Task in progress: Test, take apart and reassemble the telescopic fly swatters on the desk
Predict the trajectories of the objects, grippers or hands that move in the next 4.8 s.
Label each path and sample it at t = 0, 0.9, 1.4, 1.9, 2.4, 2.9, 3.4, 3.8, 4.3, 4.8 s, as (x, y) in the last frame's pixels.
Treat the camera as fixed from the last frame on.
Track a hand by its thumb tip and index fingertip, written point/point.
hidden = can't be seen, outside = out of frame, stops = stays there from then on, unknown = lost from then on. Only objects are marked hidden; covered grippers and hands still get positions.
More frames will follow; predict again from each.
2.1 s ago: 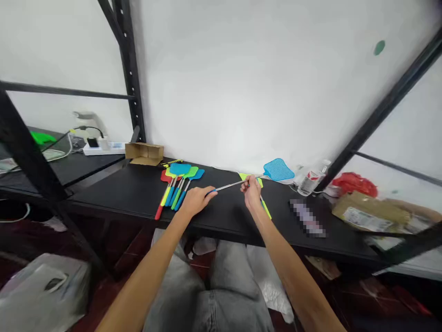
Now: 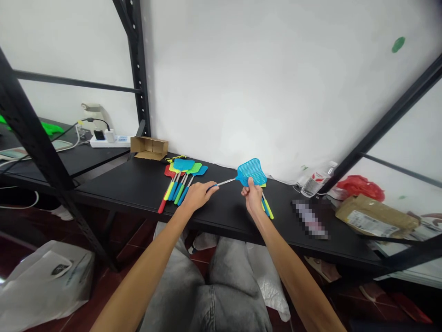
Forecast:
blue telescopic fly swatter: (240, 177) (230, 175) (250, 176) (250, 182) stops
blue telescopic fly swatter: (195, 175) (195, 175) (195, 175) (195, 175) (195, 175) (195, 175) (195, 175) (196, 176) (200, 180) (202, 181)
left hand: (218, 188)/(217, 187) (218, 193)/(223, 182) (220, 196)/(223, 187) (218, 196)/(221, 193) (218, 196)/(220, 194) (218, 196)/(220, 194) (203, 185)/(203, 182) (198, 187)/(199, 186) stops
right hand: (251, 177)/(252, 189) (220, 185)/(222, 185) (243, 185)/(244, 184) (248, 194)/(250, 189) (252, 198)/(253, 191) (248, 201)/(254, 192) (249, 201)/(254, 192) (251, 200)/(256, 190) (255, 202)/(255, 194) (258, 202)/(258, 195)

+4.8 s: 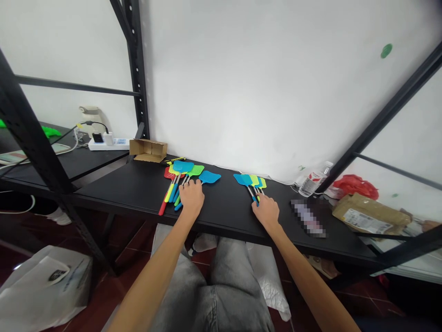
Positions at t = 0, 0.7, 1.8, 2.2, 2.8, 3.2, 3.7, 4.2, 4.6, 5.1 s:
blue telescopic fly swatter: (202, 183) (205, 182) (227, 178) (229, 180) (233, 178) (235, 175) (246, 176) (244, 173) (247, 172) (250, 173)
left hand: (197, 188)/(199, 186) (199, 187)/(201, 184) (217, 187)/(219, 181) (219, 188)/(220, 184) (219, 188)/(219, 184) (215, 187)/(216, 183) (214, 186)/(214, 184) (216, 187)/(215, 181) (219, 186)/(216, 184) (220, 186)/(217, 183)
right hand: (257, 202)/(257, 195) (258, 200)/(258, 195) (228, 179)/(224, 179) (226, 180)/(224, 182) (230, 177)/(228, 179) (232, 172)/(231, 175) (245, 170)/(242, 174) (220, 177)/(217, 180) (224, 176)/(219, 183) (232, 173)/(225, 180)

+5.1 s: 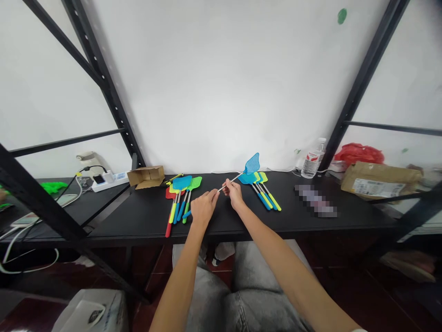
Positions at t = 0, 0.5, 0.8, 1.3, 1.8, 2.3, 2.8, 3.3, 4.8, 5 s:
blue telescopic fly swatter: (243, 173) (247, 171) (248, 174) (250, 173) (256, 172) (256, 174) (255, 165) (256, 172) (261, 178) (261, 178)
left hand: (218, 194)/(216, 192) (219, 194)/(218, 191) (219, 196)/(216, 192) (221, 195)/(217, 195) (219, 197)/(216, 197) (211, 203)/(207, 205) (225, 193)/(222, 189) (219, 195)/(216, 196) (202, 195)/(202, 194) (198, 194)/(199, 193)
right hand: (226, 178)/(223, 186) (233, 176)/(229, 184) (224, 184)/(219, 190) (228, 180)/(223, 189) (240, 175)/(236, 183) (247, 172)/(242, 182) (230, 180)/(226, 186) (236, 176)/(232, 185) (254, 173)/(246, 181) (255, 173)/(247, 180)

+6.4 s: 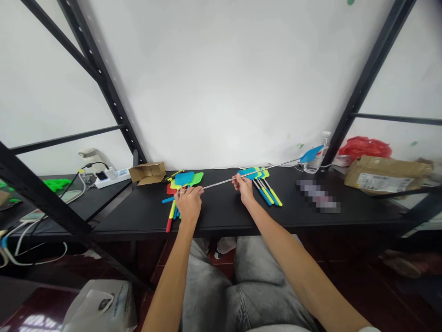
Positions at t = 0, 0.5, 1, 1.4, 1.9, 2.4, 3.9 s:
blue telescopic fly swatter: (264, 170) (264, 171) (264, 170) (262, 169) (259, 167) (261, 164) (257, 164)
left hand: (201, 190)/(202, 189) (205, 192)/(204, 190) (207, 192)/(206, 190) (207, 192)/(206, 191) (209, 192)/(207, 192) (214, 192)/(212, 187) (211, 192)/(211, 190)
right hand: (238, 172)/(234, 179) (247, 170)/(242, 178) (247, 170)/(242, 178) (243, 171)/(239, 178) (233, 175)/(229, 181) (224, 179)/(219, 184) (249, 165)/(241, 168)

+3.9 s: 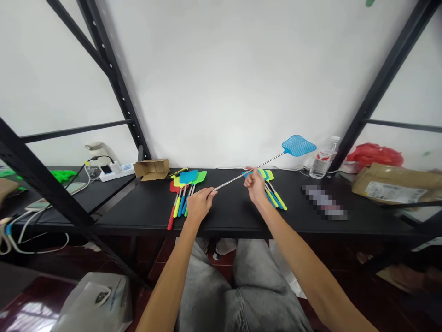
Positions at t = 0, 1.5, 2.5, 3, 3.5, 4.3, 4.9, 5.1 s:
blue telescopic fly swatter: (262, 165) (255, 169) (250, 170) (232, 179) (232, 176) (253, 178) (253, 185) (253, 185)
left hand: (215, 192)/(214, 189) (217, 193)/(216, 190) (214, 192)/(215, 191) (214, 192)/(214, 191) (217, 194)/(219, 191) (217, 194)/(216, 199) (199, 192)/(200, 191) (196, 196)/(196, 192)
right hand: (255, 166)/(246, 168) (240, 173)/(235, 181) (262, 160)/(263, 176) (234, 175)/(232, 184) (219, 188)/(217, 191) (255, 183)/(258, 190) (247, 190)/(248, 189) (236, 194)/(235, 195)

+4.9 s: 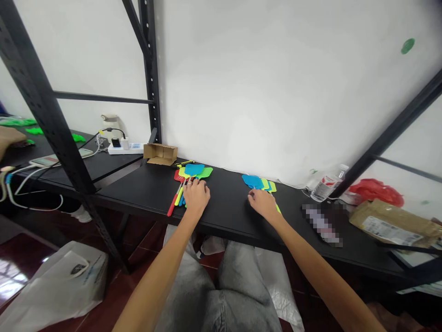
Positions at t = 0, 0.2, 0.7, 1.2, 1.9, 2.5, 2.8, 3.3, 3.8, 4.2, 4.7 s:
green telescopic fly swatter: (200, 179) (199, 178) (214, 185) (231, 179) (238, 184) (238, 184) (238, 184) (243, 183) (245, 182) (249, 187) (254, 186)
left hand: (205, 186)/(206, 185) (201, 190)/(201, 186) (207, 190)/(206, 192) (223, 187)/(221, 184) (233, 191)/(233, 186) (232, 190)/(231, 187) (231, 189)/(229, 188) (226, 186)/(225, 185) (226, 186)/(225, 186) (235, 193)/(233, 190) (228, 187)/(226, 187)
right hand: (251, 196)/(251, 195) (239, 197)/(238, 198) (235, 198)/(232, 199) (233, 190)/(233, 190) (239, 185)/(235, 184) (238, 186)/(236, 185) (239, 185)/(237, 184) (244, 182)/(242, 183) (247, 181)/(246, 181) (239, 186)/(235, 190) (246, 180)/(240, 185)

